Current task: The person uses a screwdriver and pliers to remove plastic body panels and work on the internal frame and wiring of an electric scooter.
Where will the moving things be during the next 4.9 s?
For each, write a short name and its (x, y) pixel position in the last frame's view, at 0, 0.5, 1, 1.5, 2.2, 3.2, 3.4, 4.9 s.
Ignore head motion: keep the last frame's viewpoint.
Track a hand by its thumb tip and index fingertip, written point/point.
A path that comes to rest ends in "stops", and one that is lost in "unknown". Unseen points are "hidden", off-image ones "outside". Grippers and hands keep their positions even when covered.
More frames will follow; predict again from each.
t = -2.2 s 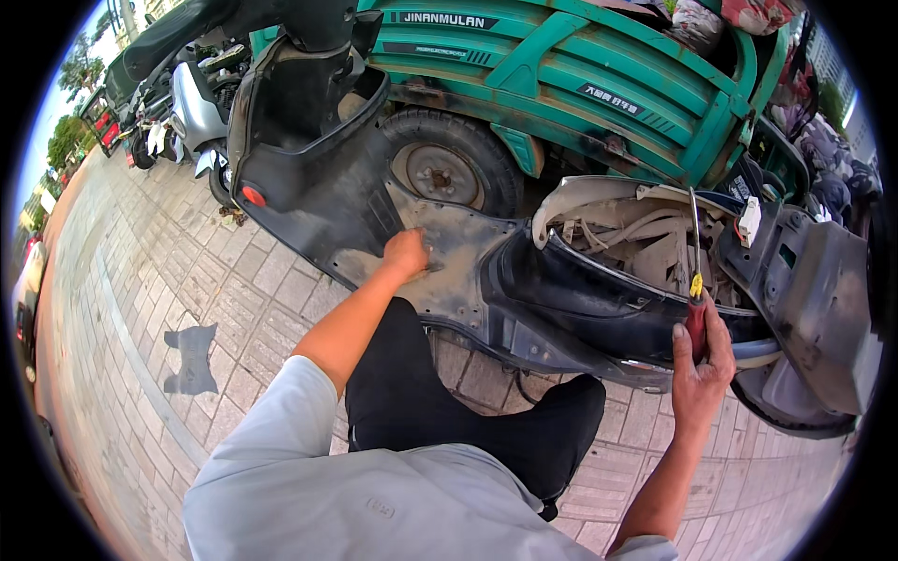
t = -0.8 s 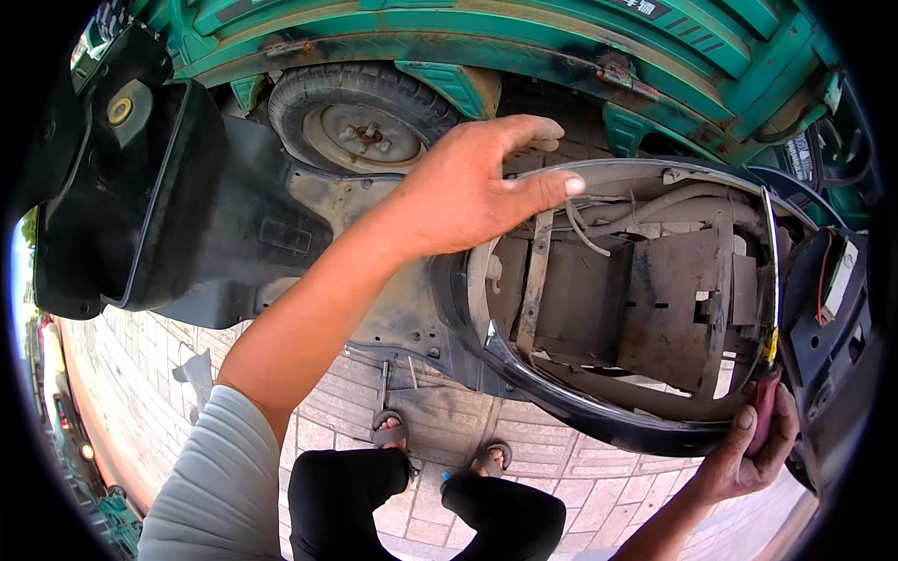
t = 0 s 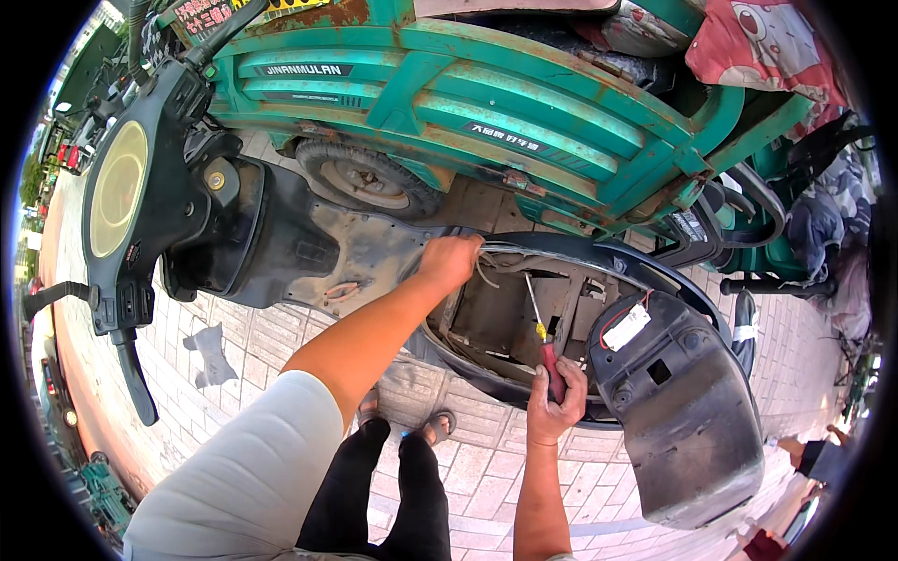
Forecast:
red-handled screwdriver: (544, 341) (575, 269) (558, 226) (556, 219) (558, 214) (539, 250) (536, 252) (477, 261)
black electric scooter: (393, 266) (393, 266) (393, 266) (379, 277) (394, 286) (388, 301) stops
left hand: (477, 251)/(476, 245) (475, 258)/(482, 254) (357, 330)/(331, 284) (178, 365)/(161, 383) (148, 373)/(146, 388) (171, 436)/(165, 439) stops
right hand: (543, 370)/(561, 366) (597, 296)/(625, 284) (601, 193)/(616, 195) (589, 181)/(600, 178) (583, 179)/(605, 177) (548, 208)/(559, 185) (546, 208)/(557, 187) (473, 226)/(476, 195)

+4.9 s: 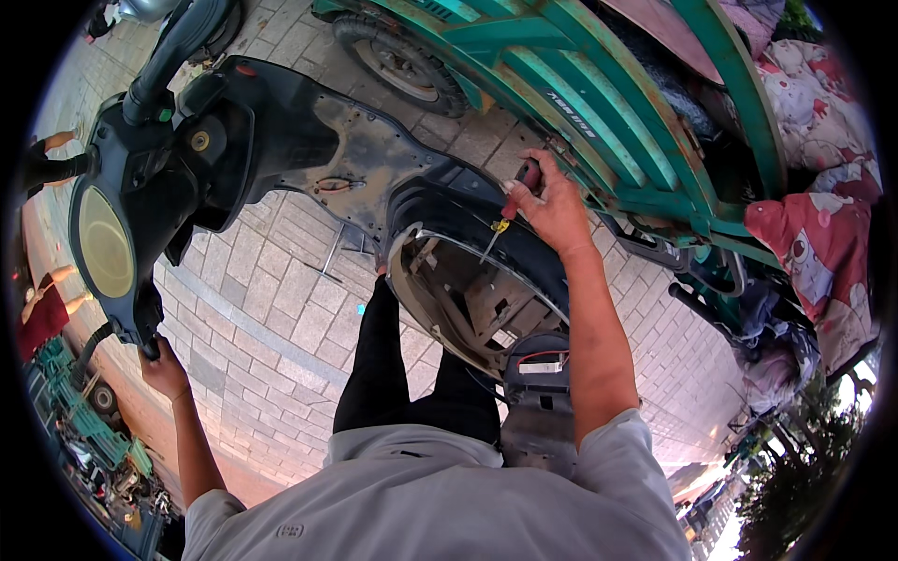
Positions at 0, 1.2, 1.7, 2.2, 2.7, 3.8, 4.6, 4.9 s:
red-handled screwdriver: (505, 219) (552, 230) (559, 228) (554, 230) (558, 235) (542, 219) stops
right hand: (513, 188)/(526, 159) (578, 200)/(595, 186) (589, 203)/(603, 193) (584, 203)/(598, 194) (591, 209)/(602, 204) (565, 175)/(588, 185) (563, 151)/(553, 153) (555, 145)/(553, 149)

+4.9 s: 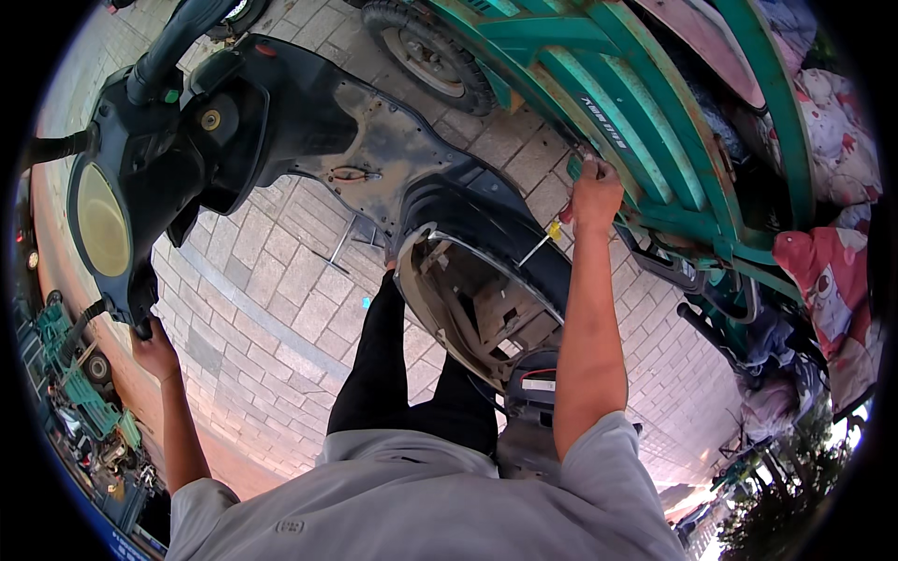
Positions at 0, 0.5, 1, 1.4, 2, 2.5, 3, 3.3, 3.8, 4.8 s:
black electric scooter: (390, 170) (390, 172) (373, 166) (343, 177) (353, 175) (354, 175) (362, 171) (387, 164) stops
right hand: (581, 153)/(578, 157) (585, 156)/(570, 155) (585, 162)/(589, 162) (587, 154)/(589, 148) (579, 148)/(577, 146) (562, 151)/(546, 147) (575, 150)/(581, 146) (564, 150)/(576, 144) (572, 190)/(578, 192) (587, 192)/(587, 184)

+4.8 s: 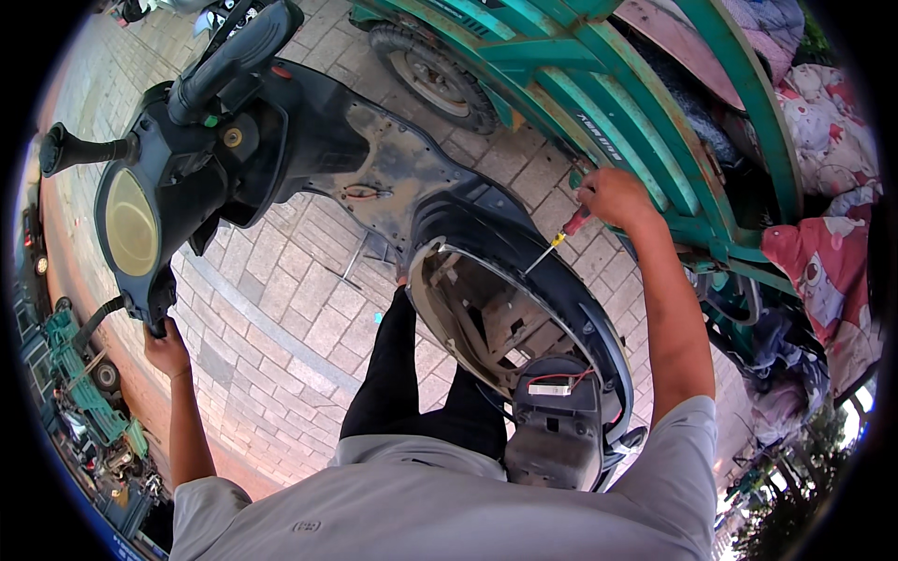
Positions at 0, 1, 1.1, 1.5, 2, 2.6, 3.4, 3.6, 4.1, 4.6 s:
red-handled screwdriver: (561, 236) (557, 233) (551, 225) (511, 184) (466, 143) (466, 143) (466, 143) (466, 143) (466, 143) hidden
black electric scooter: (401, 187) (400, 186) (401, 185) (399, 186) (397, 182) (391, 181) (391, 184) (388, 180) (377, 172) (420, 170)
curved plastic body panel, black with beige inside: (422, 250) (422, 250) (422, 250) (422, 250) (422, 250) (422, 250) (422, 250) (422, 250) (422, 250) (453, 213)
left hand: (163, 315)/(152, 314) (161, 315)/(150, 313) (161, 314)/(150, 312) (160, 316)/(149, 314) (160, 316)/(149, 311) (159, 316)/(150, 314) (159, 316)/(148, 314) (156, 311)/(148, 311) (153, 284)/(143, 285) (157, 258)/(147, 262)
right hand: (587, 202)/(587, 194) (573, 191)/(572, 177) (568, 182)/(564, 167) (528, 202)/(535, 192) (515, 262)/(531, 267) (529, 269)/(533, 273) (511, 227)/(509, 222) (452, 195)/(452, 191) (450, 203)/(451, 196) (452, 216)/(476, 217)

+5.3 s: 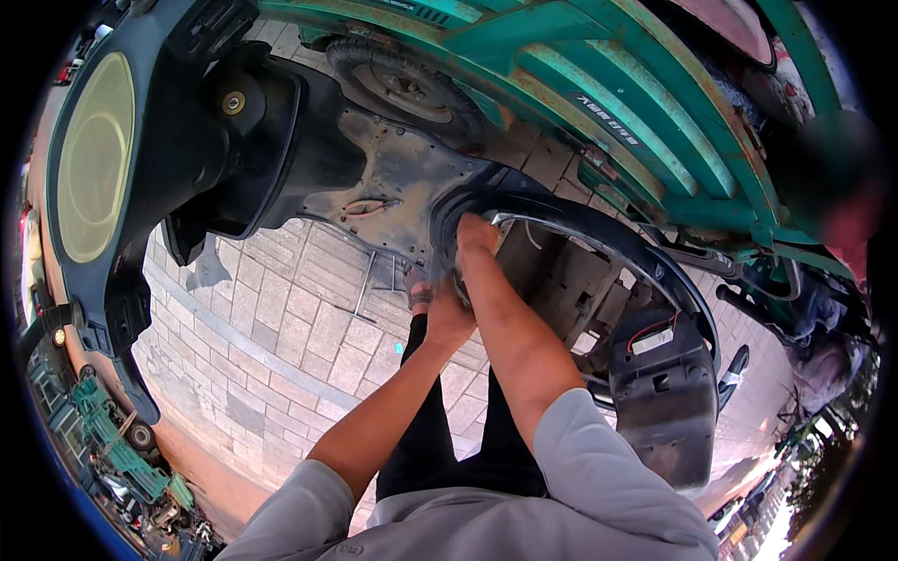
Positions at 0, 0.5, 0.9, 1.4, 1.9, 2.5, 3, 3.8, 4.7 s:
curved plastic body panel, black with beige inside: (453, 250) (407, 237) (393, 232) (376, 167) (374, 173) stops
left hand: (482, 299)/(455, 271) (421, 259)/(406, 252) (376, 264)/(375, 246) (350, 188)/(354, 175) (325, 199)/(336, 196) (312, 252)/(330, 248) (429, 320)/(428, 314) (448, 330)/(446, 322) (462, 258)/(462, 259)
right hand: (463, 222)/(467, 229) (401, 211)/(417, 211) (412, 245)/(429, 221) (493, 316)/(502, 296) (513, 338)/(525, 316) (517, 336)/(525, 327) (512, 330)/(525, 328) (507, 330)/(522, 331) (514, 327)/(526, 323)

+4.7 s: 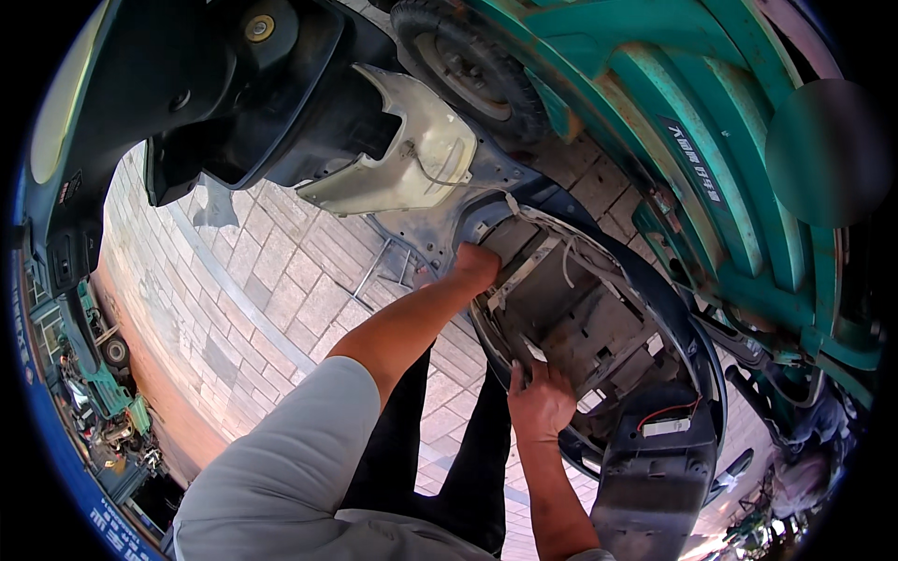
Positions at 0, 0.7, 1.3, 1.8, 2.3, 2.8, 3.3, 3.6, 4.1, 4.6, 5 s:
teal-handled screwdriver: hidden hidden hidden hidden hidden (416, 264) (373, 345) (340, 442) (469, 316) hidden hidden
left hand: (484, 270)/(484, 271) (488, 276)/(486, 272) (424, 308)/(428, 297) (414, 371)/(416, 366) (424, 266)/(421, 266) (419, 280)/(415, 278) (320, 381)/(324, 373) (256, 428)/(259, 416) (125, 301)/(106, 267) (114, 306)/(101, 291) (115, 309)/(100, 286)
right hand: (521, 366)/(536, 365) (526, 366)/(539, 367) (529, 363)/(542, 369) (533, 359)/(547, 361) (543, 381)/(555, 377) (540, 365)/(553, 362) (486, 385)/(509, 357) (391, 463)/(390, 431) (458, 328)/(474, 321) (455, 274)/(456, 281) (459, 246)/(469, 252)

